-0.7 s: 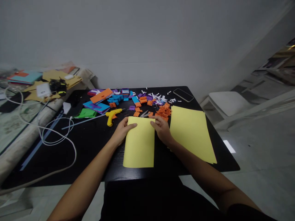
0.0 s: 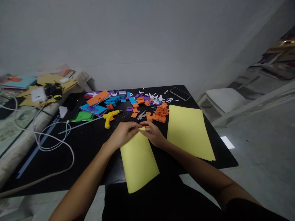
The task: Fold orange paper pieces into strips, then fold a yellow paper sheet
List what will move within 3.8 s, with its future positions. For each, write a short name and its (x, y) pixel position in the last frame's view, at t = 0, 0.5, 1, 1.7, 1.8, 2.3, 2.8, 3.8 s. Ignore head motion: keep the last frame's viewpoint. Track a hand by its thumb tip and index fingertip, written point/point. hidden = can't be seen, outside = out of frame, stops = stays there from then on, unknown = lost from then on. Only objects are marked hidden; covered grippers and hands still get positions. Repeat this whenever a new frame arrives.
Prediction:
folded yellow paper sheet: (139, 158) (141, 156) (141, 156) (140, 144) (138, 138) (136, 146) (134, 148) (133, 151)
left hand: (141, 129)/(144, 129) (138, 127)/(139, 125) (138, 128)/(139, 125) (132, 121)/(130, 119) (127, 117)/(125, 116) (122, 134)/(124, 125) (130, 135)/(134, 131) (136, 132)/(139, 129)
right hand: (140, 132)/(140, 125) (142, 128)/(142, 126) (142, 129)/(141, 126) (140, 131)/(141, 124) (142, 134)/(141, 125) (145, 129)/(145, 122) (142, 130)/(143, 128) (142, 129)/(144, 133)

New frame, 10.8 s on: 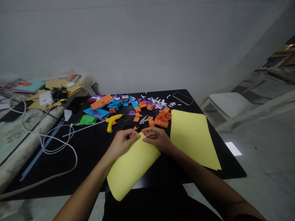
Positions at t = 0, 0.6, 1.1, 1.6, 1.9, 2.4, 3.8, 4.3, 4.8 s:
folded yellow paper sheet: (132, 165) (130, 153) (126, 155) (129, 154) (129, 153) (134, 158) (130, 153) (131, 153) (130, 151)
left hand: (142, 136)/(139, 140) (124, 127)/(123, 130) (117, 130)/(116, 131) (120, 129)/(119, 131) (117, 129)/(117, 131) (120, 133)/(118, 132) (109, 156)/(115, 149) (124, 151)/(126, 151) (127, 143)/(128, 139)
right hand: (142, 140)/(142, 133) (147, 133)/(148, 128) (148, 131)/(146, 128) (146, 135)/(145, 133) (147, 130)/(148, 136) (146, 127)/(149, 133) (142, 136)/(143, 135) (136, 137)/(138, 135) (138, 136)/(141, 133)

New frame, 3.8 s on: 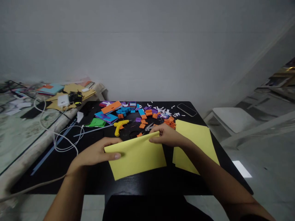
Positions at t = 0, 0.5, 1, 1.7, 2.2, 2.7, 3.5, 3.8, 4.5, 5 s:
folded yellow paper sheet: (138, 156) (139, 156) (139, 153) (141, 153) (141, 154) (142, 153) (140, 158) (141, 156) (145, 153) (144, 156)
left hand: (120, 156)/(124, 151) (133, 154)/(133, 154) (136, 146)/(136, 143) (134, 142)/(132, 140) (134, 142)/(133, 140) (134, 142)/(133, 140) (126, 131)/(124, 133) (128, 132)/(128, 134) (138, 132)/(137, 132) (137, 135)/(136, 137)
right hand: (150, 141)/(150, 140) (145, 141)/(146, 139) (147, 139)/(150, 138) (152, 133)/(155, 137) (152, 132)/(155, 136) (152, 132)/(155, 135) (153, 132)/(154, 136) (154, 134)/(156, 137) (160, 137)/(160, 140) (159, 139)/(159, 142)

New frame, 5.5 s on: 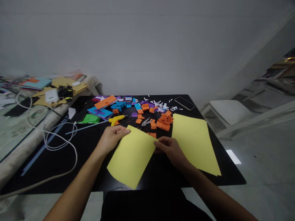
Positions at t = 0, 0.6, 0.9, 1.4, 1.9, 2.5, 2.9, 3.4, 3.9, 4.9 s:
folded yellow paper sheet: (133, 156) (134, 174) (136, 171) (136, 161) (139, 159) stops
left hand: (131, 131)/(129, 134) (151, 150)/(144, 154) (143, 149)/(137, 154) (136, 142)/(133, 147) (129, 140)/(128, 146) (130, 147)/(131, 145) (145, 162)/(147, 150) (145, 162)/(146, 148) (141, 164)/(141, 147) (140, 164)/(139, 147)
right hand: (154, 142)/(154, 146) (149, 147)/(149, 150) (152, 145)/(153, 149) (153, 140)/(153, 144) (157, 140)/(157, 143) (155, 143)/(152, 139) (148, 153)/(142, 147) (148, 153)/(142, 146) (149, 154)/(143, 146) (154, 153)/(148, 144)

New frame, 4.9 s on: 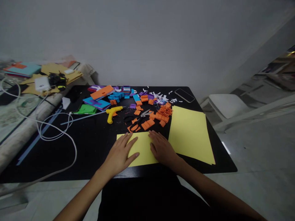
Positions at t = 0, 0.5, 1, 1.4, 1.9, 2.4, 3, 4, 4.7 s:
left hand: (138, 154)/(138, 138) (133, 151)/(131, 137) (134, 151)/(133, 138) (134, 151)/(132, 138) (133, 151)/(132, 139) (130, 150)/(131, 141) (130, 149)/(131, 141) (129, 148)/(131, 141) (141, 134)/(137, 138)
right hand: (152, 143)/(147, 136) (145, 147)/(139, 139) (137, 148)/(134, 137) (144, 143)/(141, 136) (153, 140)/(149, 136) (138, 142)/(133, 137) (158, 136)/(156, 134) (152, 132)/(155, 136) (145, 138)/(147, 139)

